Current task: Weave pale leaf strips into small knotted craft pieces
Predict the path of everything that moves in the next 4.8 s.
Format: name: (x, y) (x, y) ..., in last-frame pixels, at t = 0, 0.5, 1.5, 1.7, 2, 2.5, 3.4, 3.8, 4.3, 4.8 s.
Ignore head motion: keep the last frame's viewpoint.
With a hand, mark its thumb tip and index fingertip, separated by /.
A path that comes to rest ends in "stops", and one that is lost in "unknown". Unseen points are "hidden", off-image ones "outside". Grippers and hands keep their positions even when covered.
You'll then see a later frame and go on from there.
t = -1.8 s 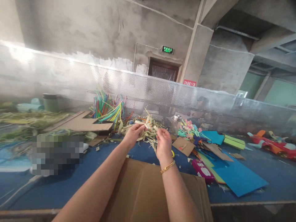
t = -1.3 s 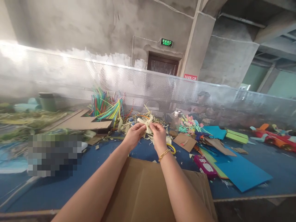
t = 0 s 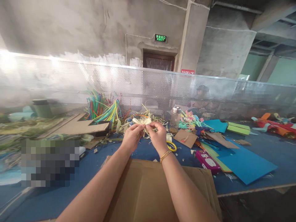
pale folded leaf-strip craft piece: (142, 122) (143, 123) (146, 127) stops
left hand: (146, 125)/(144, 128) (146, 126)/(143, 129) (150, 131)/(146, 129) (148, 130)/(146, 129) (147, 131)/(146, 129) (147, 131)/(143, 133) (147, 131)/(142, 133) (149, 131)/(144, 131) stops

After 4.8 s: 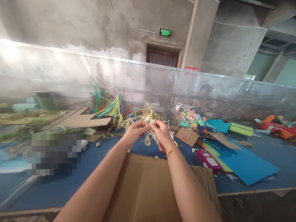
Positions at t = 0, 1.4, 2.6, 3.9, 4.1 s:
pale folded leaf-strip craft piece: (149, 123) (148, 132) (129, 118) (115, 118) (117, 115)
left hand: (151, 129)/(148, 127) (150, 136)/(147, 135) (129, 118)/(127, 117) (115, 117)/(114, 118) (117, 114)/(118, 113)
right hand: (150, 124)/(152, 128) (149, 128)/(150, 130) (165, 121)/(164, 123) (139, 110)/(140, 110) (144, 107)/(146, 107)

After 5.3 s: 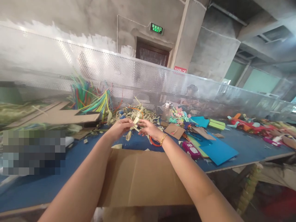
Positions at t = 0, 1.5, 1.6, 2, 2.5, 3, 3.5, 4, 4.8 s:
pale folded leaf-strip craft piece: (134, 124) (130, 121) (130, 122) (131, 119) (141, 126) (142, 127) (140, 126) (146, 136) (139, 126)
thin blue tying string: (139, 125) (155, 122) (157, 120) (159, 121) (145, 126) (146, 126) (143, 126) (145, 133) (142, 127)
left hand: (135, 126)/(132, 126) (131, 121)/(129, 120) (131, 122)/(130, 121) (133, 119)/(131, 119) (142, 127)/(140, 127) (143, 128)/(141, 127) (142, 127)/(139, 127) (145, 138)/(144, 137) (142, 127)/(139, 126)
right hand: (141, 130)/(138, 122) (154, 120)/(155, 120) (156, 119)/(157, 119) (157, 120)/(157, 121) (149, 125)/(149, 128) (148, 125)/(148, 127) (148, 125)/(147, 128) (145, 131)/(146, 132) (145, 130)/(145, 130)

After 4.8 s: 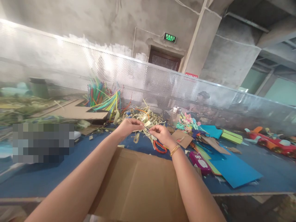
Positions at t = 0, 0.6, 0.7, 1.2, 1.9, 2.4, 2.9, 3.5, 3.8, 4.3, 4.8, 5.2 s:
pale folded leaf-strip craft piece: (144, 128) (150, 137) (150, 135) (148, 129) (150, 137) (144, 127) (140, 133) (150, 138) (148, 129) (147, 132) (146, 130) (147, 128)
left hand: (146, 129)/(144, 127) (149, 139)/(148, 138) (150, 137)/(149, 136) (148, 130)/(146, 128) (149, 138)/(148, 137) (146, 128)/(144, 127) (142, 134)/(143, 134) (147, 140)/(148, 139) (150, 131)/(150, 126) (146, 131)/(145, 129) (147, 129)/(147, 127) (146, 127)/(145, 126)
right hand: (149, 132)/(149, 133) (148, 131)/(150, 133) (150, 130)/(151, 131) (150, 130)/(151, 130) (149, 132)/(150, 133) (149, 132)/(150, 132) (149, 129)/(149, 132) (149, 129)/(149, 130) (148, 131)/(150, 132) (154, 125)/(154, 126) (145, 134)/(146, 131) (155, 125)/(154, 128)

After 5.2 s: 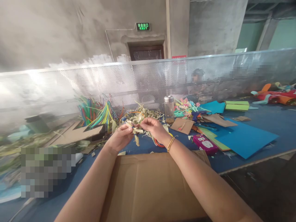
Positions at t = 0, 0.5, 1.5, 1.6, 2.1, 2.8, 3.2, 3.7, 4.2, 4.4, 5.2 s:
pale folded leaf-strip craft piece: (134, 129) (136, 130) (138, 130) (138, 131) (138, 137) (139, 141) (141, 141) stops
thin blue tying string: (136, 127) (137, 128) (138, 127) (138, 127) hidden hidden hidden hidden (142, 138) stops
left hand: (133, 129)/(132, 128) (134, 131)/(133, 130) (139, 129)/(138, 128) (140, 129)/(139, 128) (139, 134)/(140, 132) (143, 145)/(143, 143) (145, 144)/(142, 143) (144, 141)/(140, 141) (144, 142)/(140, 140) (143, 145)/(140, 139) (143, 142)/(142, 140)
right hand: (141, 124)/(142, 127) (138, 129)/(140, 130) (139, 127)/(140, 128) (139, 128)/(139, 128) (142, 136)/(141, 139) (142, 142)/(141, 140) (145, 135)/(138, 132) (143, 143)/(140, 141) (143, 141)/(144, 142) stops

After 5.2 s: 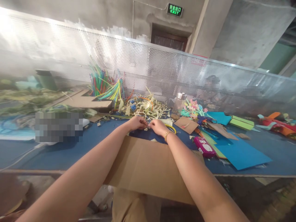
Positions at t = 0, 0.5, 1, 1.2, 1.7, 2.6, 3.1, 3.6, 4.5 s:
left hand: (148, 128)/(147, 126) (148, 128)/(147, 125) (148, 128)/(146, 128) (148, 129)/(145, 129) (147, 129)/(145, 130) (144, 128)/(142, 129) (141, 127)/(139, 129) (149, 124)/(146, 127) (150, 128)/(145, 127)

